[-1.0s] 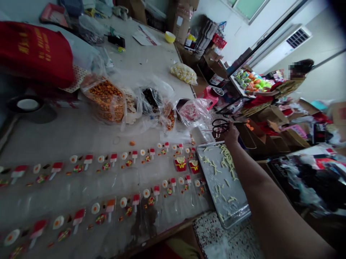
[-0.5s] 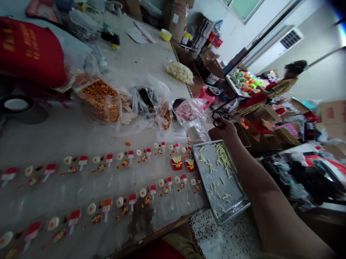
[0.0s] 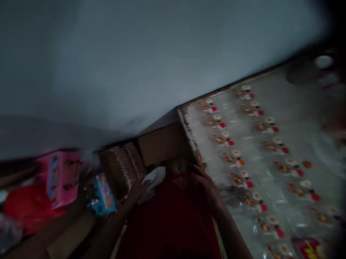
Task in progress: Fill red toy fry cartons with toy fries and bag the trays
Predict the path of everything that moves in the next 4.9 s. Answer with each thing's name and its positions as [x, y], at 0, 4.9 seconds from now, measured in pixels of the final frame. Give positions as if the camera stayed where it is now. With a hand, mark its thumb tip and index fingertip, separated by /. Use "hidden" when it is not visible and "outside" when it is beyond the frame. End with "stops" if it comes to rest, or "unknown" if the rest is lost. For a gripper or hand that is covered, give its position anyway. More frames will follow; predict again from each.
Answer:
right hand: [197, 177]/[192, 165] [188, 145]/[190, 142]

